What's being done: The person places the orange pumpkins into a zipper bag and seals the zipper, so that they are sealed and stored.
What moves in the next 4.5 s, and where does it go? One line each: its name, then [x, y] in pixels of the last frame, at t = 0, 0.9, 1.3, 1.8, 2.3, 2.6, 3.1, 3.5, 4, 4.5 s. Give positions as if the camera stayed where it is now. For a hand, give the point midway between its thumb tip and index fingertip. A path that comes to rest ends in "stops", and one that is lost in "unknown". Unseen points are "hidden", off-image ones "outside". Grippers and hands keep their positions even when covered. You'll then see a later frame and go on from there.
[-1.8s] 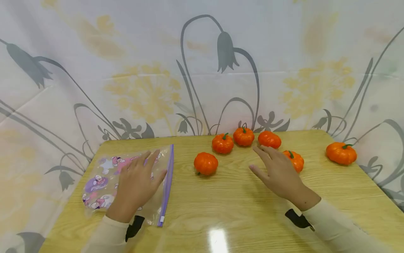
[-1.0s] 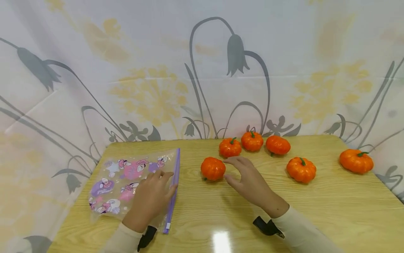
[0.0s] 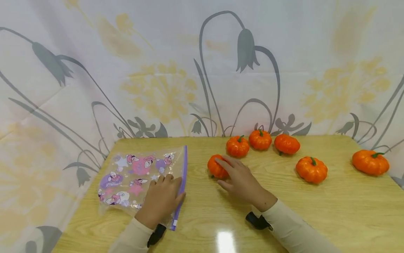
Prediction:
clear cartoon-printed zipper bag with purple zip: [143, 185] [153, 184] [158, 187] [168, 191] [175, 194] stops
small orange pumpkin: [219, 167] [223, 166] [225, 167] [237, 172] [240, 173] stops
left hand: [185, 186] [192, 190] [197, 194] [206, 198] [215, 203] [214, 202] [212, 202] [213, 202] [213, 200] [212, 198]
right hand: [218, 170] [221, 167] [224, 168] [234, 170] [237, 172] stops

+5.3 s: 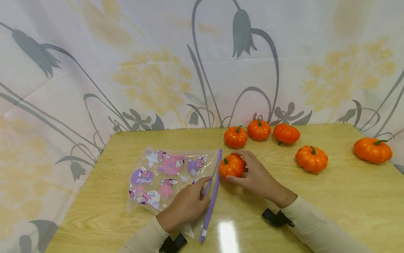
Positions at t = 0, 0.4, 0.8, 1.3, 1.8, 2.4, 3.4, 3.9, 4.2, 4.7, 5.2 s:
clear cartoon-printed zipper bag with purple zip: [174, 188] [176, 188] [178, 188] [181, 188] [183, 190] [184, 191] [186, 186] [186, 188] stops
small orange pumpkin: [232, 167] [229, 168] [228, 169] [225, 172] [224, 174] [224, 174] [226, 172] [224, 172] [221, 172] [218, 172] [215, 172]
left hand: [211, 186] [213, 183] [213, 181] [215, 180] [218, 182] [220, 183] [221, 190] [223, 187] stops
right hand: [231, 165] [230, 165] [229, 168] [227, 171] stops

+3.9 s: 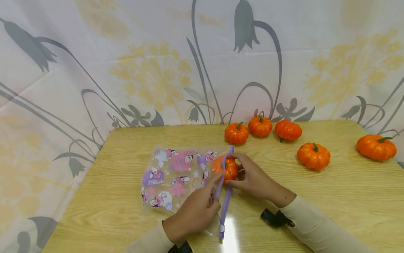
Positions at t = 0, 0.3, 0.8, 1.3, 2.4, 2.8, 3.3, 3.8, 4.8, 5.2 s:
small orange pumpkin: [225, 169] [221, 170] [219, 169] [216, 169] [213, 169] stops
right hand: [228, 168] [227, 169] [228, 170] [228, 169] [229, 169] [234, 160] [243, 143] [237, 136] [234, 133] [233, 134]

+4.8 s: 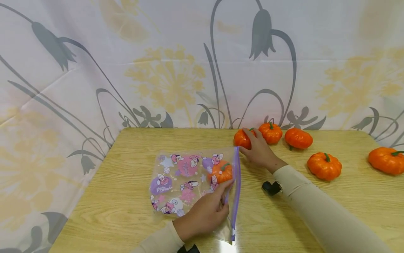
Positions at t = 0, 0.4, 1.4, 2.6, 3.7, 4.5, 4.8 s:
small orange pumpkin: [244, 139] [244, 141] [249, 148] [253, 160] [251, 163] [248, 166] [246, 168]
right hand: [243, 138] [242, 139] [247, 146] [251, 160] [250, 162] [245, 165] [243, 168]

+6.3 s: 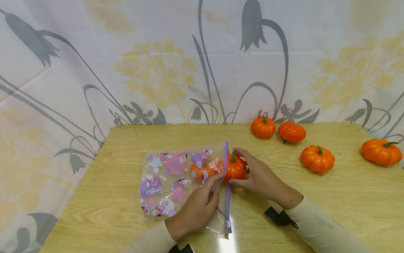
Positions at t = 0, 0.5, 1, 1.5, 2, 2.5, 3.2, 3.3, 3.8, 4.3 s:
small orange pumpkin: [233, 168] [230, 169] [228, 171] [227, 171] [225, 170] [223, 169] [220, 169] stops

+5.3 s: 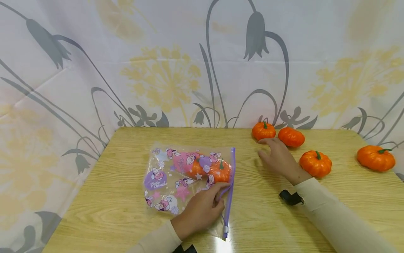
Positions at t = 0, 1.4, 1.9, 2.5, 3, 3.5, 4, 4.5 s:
small orange pumpkin: [263, 131] [262, 131] [261, 133] [259, 139] [257, 147] [254, 153] [253, 159] [252, 162]
right hand: [261, 146] [263, 128] [263, 132] [261, 139] [259, 146] [257, 154] [255, 160] [254, 161]

